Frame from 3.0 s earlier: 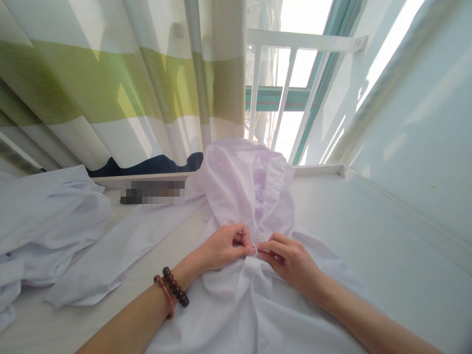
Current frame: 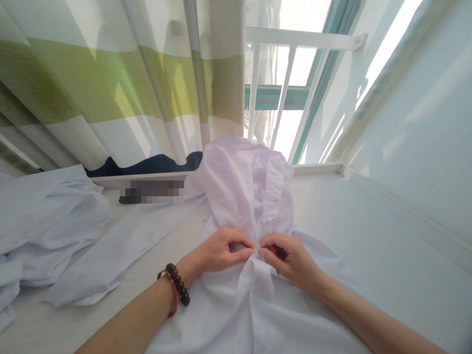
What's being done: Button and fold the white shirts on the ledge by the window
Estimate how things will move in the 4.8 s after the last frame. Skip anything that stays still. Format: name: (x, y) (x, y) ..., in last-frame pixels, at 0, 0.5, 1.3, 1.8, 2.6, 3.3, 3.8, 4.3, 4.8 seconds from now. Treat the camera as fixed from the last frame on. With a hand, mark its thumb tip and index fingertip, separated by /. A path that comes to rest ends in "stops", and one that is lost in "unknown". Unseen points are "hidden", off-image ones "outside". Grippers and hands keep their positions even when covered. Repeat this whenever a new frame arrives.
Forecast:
left hand: (253, 254)/(256, 255) (253, 251)/(256, 254) (252, 249)/(254, 255) (251, 246)/(255, 252) (255, 243)/(257, 250) (255, 242)/(257, 249) (256, 244)/(258, 248) (255, 241)/(256, 246) (256, 249)/(256, 252)

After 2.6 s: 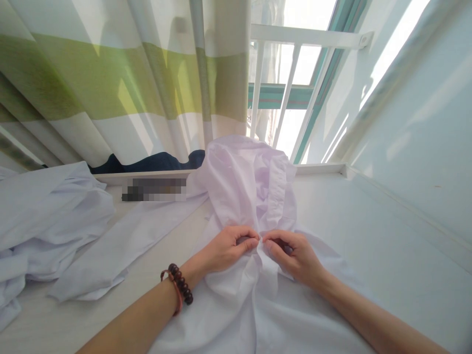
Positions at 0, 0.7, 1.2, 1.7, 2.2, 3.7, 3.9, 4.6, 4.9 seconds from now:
left hand: (257, 241)/(260, 248) (258, 240)/(259, 247) (259, 242)/(260, 246) (257, 240)/(259, 245) (258, 247)/(259, 251) (258, 244)/(259, 250) (259, 244)/(259, 250) (260, 253)/(259, 259) (259, 251)/(259, 255)
right hand: (267, 243)/(262, 248) (264, 245)/(262, 251) (264, 244)/(263, 252) (265, 245)/(264, 248) (263, 246)/(266, 255) (266, 241)/(264, 250) (265, 244)/(262, 248) (264, 253)/(267, 262) (261, 252)/(267, 260)

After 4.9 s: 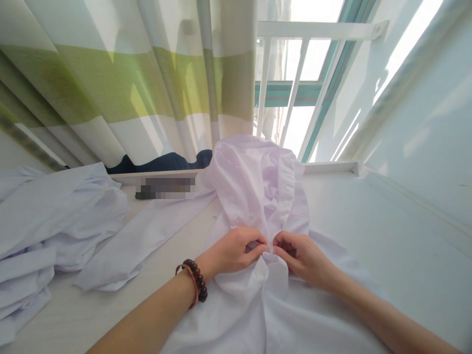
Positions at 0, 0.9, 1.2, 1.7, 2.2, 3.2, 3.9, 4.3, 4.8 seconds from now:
white button-up shirt: (268, 247) (267, 249) (264, 246) (265, 247) (265, 250) (266, 248) (266, 246) (262, 249) (261, 263)
left hand: (267, 249)/(266, 253) (262, 245)/(260, 252) (262, 244)/(261, 255) (261, 243)/(265, 251) (261, 247)/(264, 253) (265, 248)/(267, 251) (260, 243)/(269, 235) (244, 252)/(251, 226) outside
right hand: (268, 250)/(275, 259) (270, 247)/(267, 254) (270, 247)/(268, 254) (270, 249)/(270, 256) (274, 253)/(275, 264) (275, 253)/(280, 266) (282, 231)/(276, 230) (277, 246)/(272, 226) (286, 238)/(285, 225)

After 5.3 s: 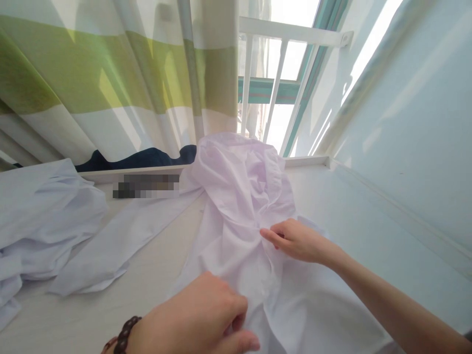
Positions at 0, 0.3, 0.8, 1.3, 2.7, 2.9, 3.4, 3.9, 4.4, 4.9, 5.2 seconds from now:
white button-up shirt: (249, 248) (252, 251) (251, 255) (247, 254) (248, 242) stops
left hand: (252, 331)/(230, 335) (243, 287)/(233, 301) (239, 282)/(241, 272) (230, 236)/(235, 237) (221, 185)/(215, 187) (228, 181)/(223, 181) (254, 213)/(255, 207) (252, 208)/(251, 210) (252, 213)/(248, 214) (251, 223)/(251, 222) (256, 221)/(253, 218)
right hand: (261, 232)/(287, 248) (270, 316)/(295, 312) (268, 350)/outside (262, 238)/(278, 249) (266, 205)/(272, 202) (270, 208)/(272, 199) (262, 212)/(262, 206) (262, 210)/(259, 215) (255, 217)/(257, 214) (254, 227)/(248, 230) (259, 216)/(250, 214)

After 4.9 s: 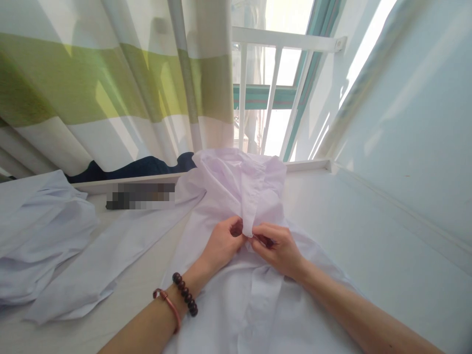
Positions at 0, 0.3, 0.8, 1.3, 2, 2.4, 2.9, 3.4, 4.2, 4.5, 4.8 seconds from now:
right hand: (253, 239)/(247, 243) (258, 227)/(249, 224) (255, 228)/(253, 231) (255, 230)/(252, 228) (254, 227)/(250, 227) (260, 227)/(251, 227) (252, 229)/(254, 233) (255, 232)/(253, 236) (254, 229)/(255, 234) (253, 232)/(252, 236) (252, 234)/(249, 238)

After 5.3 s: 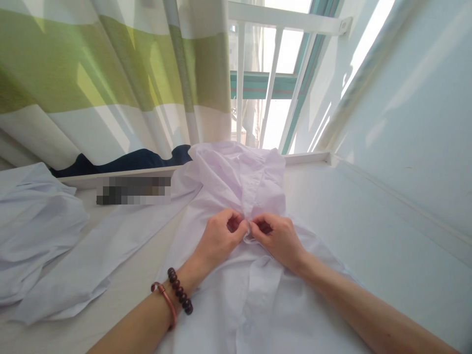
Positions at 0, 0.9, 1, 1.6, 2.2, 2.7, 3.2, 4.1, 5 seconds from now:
left hand: (247, 223)/(244, 228) (247, 225)/(245, 233) (247, 226)/(244, 233) (244, 221)/(248, 225) (253, 241)/(258, 214) (244, 224)/(252, 234) (245, 216)/(245, 217) (253, 236)/(255, 234) (239, 196)/(237, 198)
right hand: (252, 225)/(251, 230) (250, 226)/(250, 232) (250, 225)/(251, 234) (253, 220)/(258, 231) (274, 194)/(276, 207) (258, 215)/(263, 224) (254, 223)/(251, 227) (258, 215)/(260, 213) (251, 198)/(256, 204)

